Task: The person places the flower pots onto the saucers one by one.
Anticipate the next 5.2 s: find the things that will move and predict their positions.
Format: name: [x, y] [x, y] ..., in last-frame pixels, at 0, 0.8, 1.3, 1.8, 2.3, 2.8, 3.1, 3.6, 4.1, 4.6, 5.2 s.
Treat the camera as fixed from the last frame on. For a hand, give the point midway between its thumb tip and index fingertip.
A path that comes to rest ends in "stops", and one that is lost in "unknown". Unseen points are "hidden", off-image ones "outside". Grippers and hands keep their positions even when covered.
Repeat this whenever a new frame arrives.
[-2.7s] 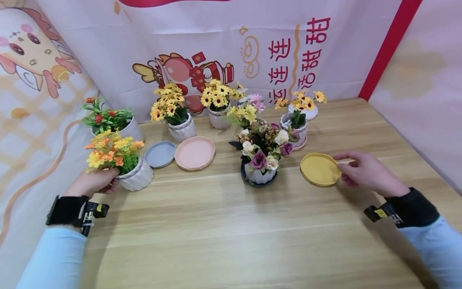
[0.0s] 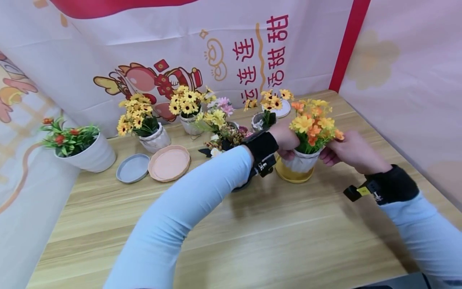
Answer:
ribbed pot of orange and yellow flowers: [307, 144] [303, 152] [302, 148] [300, 144] [297, 145] stops
pink saucer: [169, 163] [169, 163] [169, 163] [169, 163] [169, 163] [169, 163] [169, 163] [169, 163] [167, 162] [177, 157] [181, 156]
left hand: [295, 139] [291, 154] unknown
right hand: [317, 144] [311, 151] [308, 146] [305, 144] [317, 137] [304, 137] [218, 186] [178, 164] [184, 158] [193, 155] [199, 154]

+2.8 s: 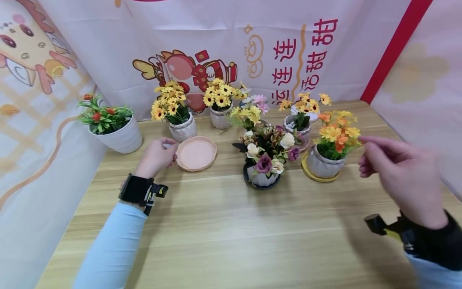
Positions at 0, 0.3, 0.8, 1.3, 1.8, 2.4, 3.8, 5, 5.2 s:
pink saucer: [196, 153] [196, 153] [196, 153] [194, 153] [204, 149] [207, 149] [203, 148] stops
white pot of green leaves and red flowers: [115, 127] [115, 127] [115, 127] [115, 127] [115, 127] [115, 127] [115, 127] [118, 120] [137, 131]
left hand: [174, 144] [172, 150] [170, 153] [174, 154] [185, 151] [192, 151] [81, 131] [96, 123] [113, 129]
right hand: [354, 143] [261, 183] [208, 157] [212, 151] [220, 150] [227, 149] stops

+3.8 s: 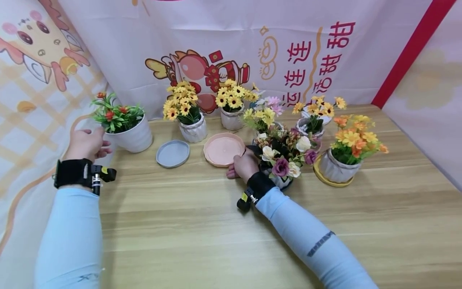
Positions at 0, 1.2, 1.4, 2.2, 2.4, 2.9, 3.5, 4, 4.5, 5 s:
white pot of green leaves and red flowers: [126, 125] [132, 119] [150, 130] [200, 137] [210, 133] [221, 133] stops
left hand: [94, 129] [110, 122] [127, 128] [177, 133] [187, 131] [201, 129] [203, 129] [200, 129] [200, 131] [187, 133]
right hand: [237, 151] [237, 151] [237, 151] [237, 151] [237, 151] [234, 152] [236, 152] [236, 151] [231, 155] [231, 162]

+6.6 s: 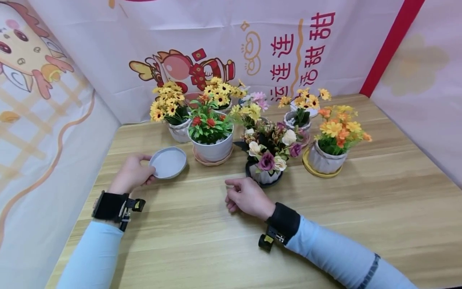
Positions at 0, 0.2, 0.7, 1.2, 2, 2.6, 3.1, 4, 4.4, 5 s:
blue-gray saucer: [168, 163] [177, 170] [207, 184] [217, 181] stops
white pot of yellow daisies: [175, 116] [175, 116] [175, 116] [175, 116] [175, 116] [175, 116] [183, 114] [166, 125] [163, 143] [198, 165]
left hand: [150, 164] [159, 170] [190, 180] [199, 177] [189, 164] [168, 125] [173, 124] [154, 137] [145, 157] [178, 177]
right hand: [224, 186] [223, 184] [227, 177] stops

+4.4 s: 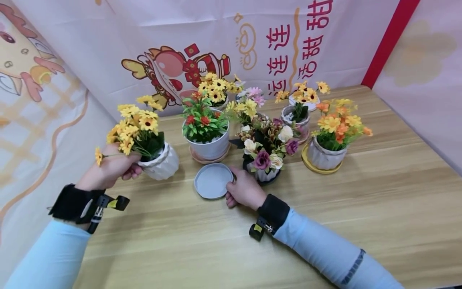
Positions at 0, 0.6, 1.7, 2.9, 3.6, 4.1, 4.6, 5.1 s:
white pot of yellow daisies: [149, 146] [187, 167] [207, 171] [205, 176] stops
white saucer: [306, 101] [306, 101] [306, 101] [306, 101] [306, 101] [306, 101] [309, 102] [355, 109]
left hand: [139, 158] [172, 178] [195, 175] [169, 177] [161, 145] [159, 148] [162, 149] [167, 148]
right hand: [226, 175] [226, 175] [225, 176] [309, 155] [338, 102] [318, 102] [320, 102] [368, 112]

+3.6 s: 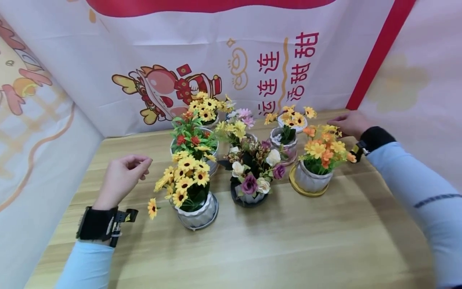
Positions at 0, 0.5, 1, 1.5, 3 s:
white saucer: [295, 122] [295, 122] [297, 122] [340, 133] [280, 227]
right hand: [324, 124] [306, 122] [307, 121] [352, 134] [293, 213]

